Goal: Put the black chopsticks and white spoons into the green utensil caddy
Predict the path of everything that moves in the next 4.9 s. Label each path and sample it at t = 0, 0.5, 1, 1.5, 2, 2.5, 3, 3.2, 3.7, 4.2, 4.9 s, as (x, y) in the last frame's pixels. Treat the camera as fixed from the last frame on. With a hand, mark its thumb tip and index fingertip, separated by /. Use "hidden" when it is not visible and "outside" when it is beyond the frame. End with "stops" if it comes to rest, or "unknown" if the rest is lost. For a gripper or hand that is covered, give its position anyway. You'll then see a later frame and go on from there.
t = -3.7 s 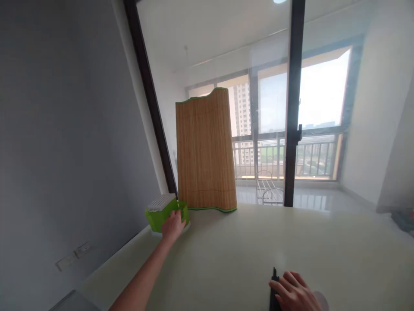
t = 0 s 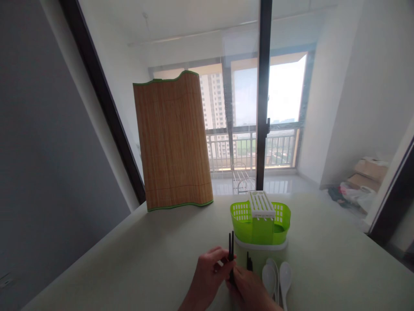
pair of black chopsticks: (231, 256) (235, 193) (246, 204) stops
pair of black chopsticks: hidden hidden hidden (250, 289) (226, 275) (226, 258) (234, 262) (231, 256) (238, 196) (244, 202) (243, 203)
pair of black chopsticks: hidden hidden hidden (254, 297) (254, 297) (254, 297) (254, 297) (254, 297) (254, 297) (254, 297) (232, 292)
left hand: (232, 259)/(236, 259) (236, 190)/(236, 189) (246, 198)/(245, 194) (245, 295)/(244, 284) (219, 289)/(220, 284) (227, 258)/(227, 255) (235, 264)/(237, 258) (232, 254)/(233, 255) (240, 190)/(240, 191) (243, 201)/(243, 197) (227, 296)/(231, 291)

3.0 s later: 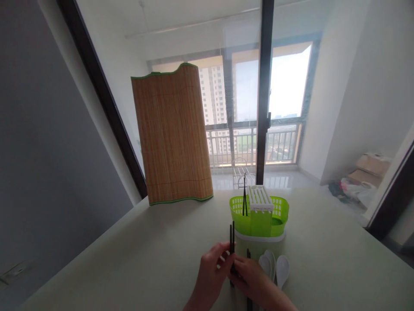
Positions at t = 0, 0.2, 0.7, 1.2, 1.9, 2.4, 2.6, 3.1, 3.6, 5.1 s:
pair of black chopsticks: (232, 252) (229, 246) (237, 191) (243, 196) stops
pair of black chopsticks: (250, 285) (250, 285) (250, 285) (250, 285) (230, 279) (227, 244) (232, 242) (224, 218) (241, 194) (239, 194)
white spoon: (264, 268) (264, 268) (264, 268) (264, 268) (264, 268) (264, 268) (264, 268) hidden hidden (238, 229)
left hand: (233, 254)/(235, 249) (230, 245)/(231, 246) (238, 184)/(239, 185) (242, 195)/(242, 192) (225, 283)/(229, 279) (225, 246)/(226, 243) (233, 251)/(234, 246) (226, 220)/(226, 218) (242, 196)/(242, 199) (233, 217)/(232, 217)
right hand: (230, 275)/(225, 274) (233, 275)/(230, 273) (243, 254)/(240, 255) (244, 252)/(241, 256) (249, 241)/(246, 243) (234, 270)/(229, 255) (235, 266)/(232, 267) (241, 259)/(233, 255) (247, 248)/(240, 248) (243, 256)/(240, 247)

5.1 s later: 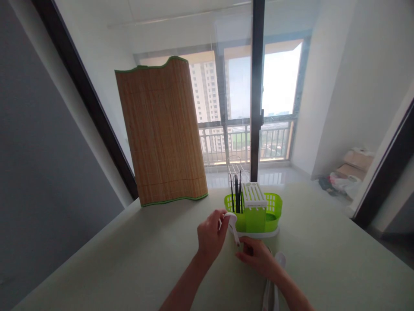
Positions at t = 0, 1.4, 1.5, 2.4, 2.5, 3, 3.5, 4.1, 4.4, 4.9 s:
white spoon: (233, 227) (234, 199) stops
white spoon: (267, 289) (267, 289) (272, 272) (224, 185) (229, 190) (230, 195) stops
white spoon: (279, 264) (279, 264) (279, 264) (279, 264) (279, 264) (279, 264) (278, 271) (245, 232) (228, 184) (233, 199)
left hand: (228, 216)/(226, 216) (266, 248)/(263, 242) (269, 250)/(267, 249) (218, 179)/(216, 182) (224, 184)/(222, 187) (230, 193)/(228, 188) (281, 260)/(276, 251) (234, 211)/(230, 218) (219, 179)/(216, 182) (230, 193)/(230, 189)
right hand: (239, 254)/(236, 245) (273, 221)/(270, 228) (271, 221)/(269, 229) (270, 223)/(268, 230) (270, 222)/(268, 230) (271, 221)/(269, 228) (278, 218)/(275, 225) (278, 219)/(274, 226) (276, 219)/(273, 227) (274, 219)/(271, 228)

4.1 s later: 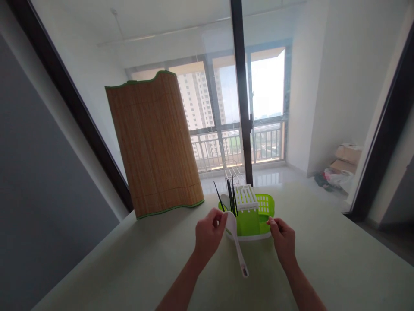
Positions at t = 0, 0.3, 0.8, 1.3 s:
white spoon: (235, 235) (219, 189) (227, 203) (225, 203)
left hand: (227, 216)/(224, 222) (211, 185)/(209, 188) (223, 197)/(224, 194) (233, 247)/(235, 251)
right hand: (270, 219)/(268, 227) (269, 220)/(267, 228) (266, 220)/(265, 229) (254, 228)/(256, 238)

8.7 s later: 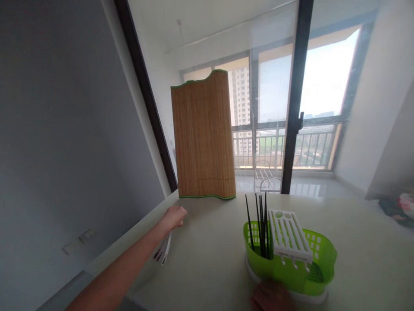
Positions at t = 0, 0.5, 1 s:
white spoon: (166, 250) (156, 268) (155, 278)
left hand: (184, 221)/(183, 221) (181, 230)/(181, 229) (192, 222)/(190, 218)

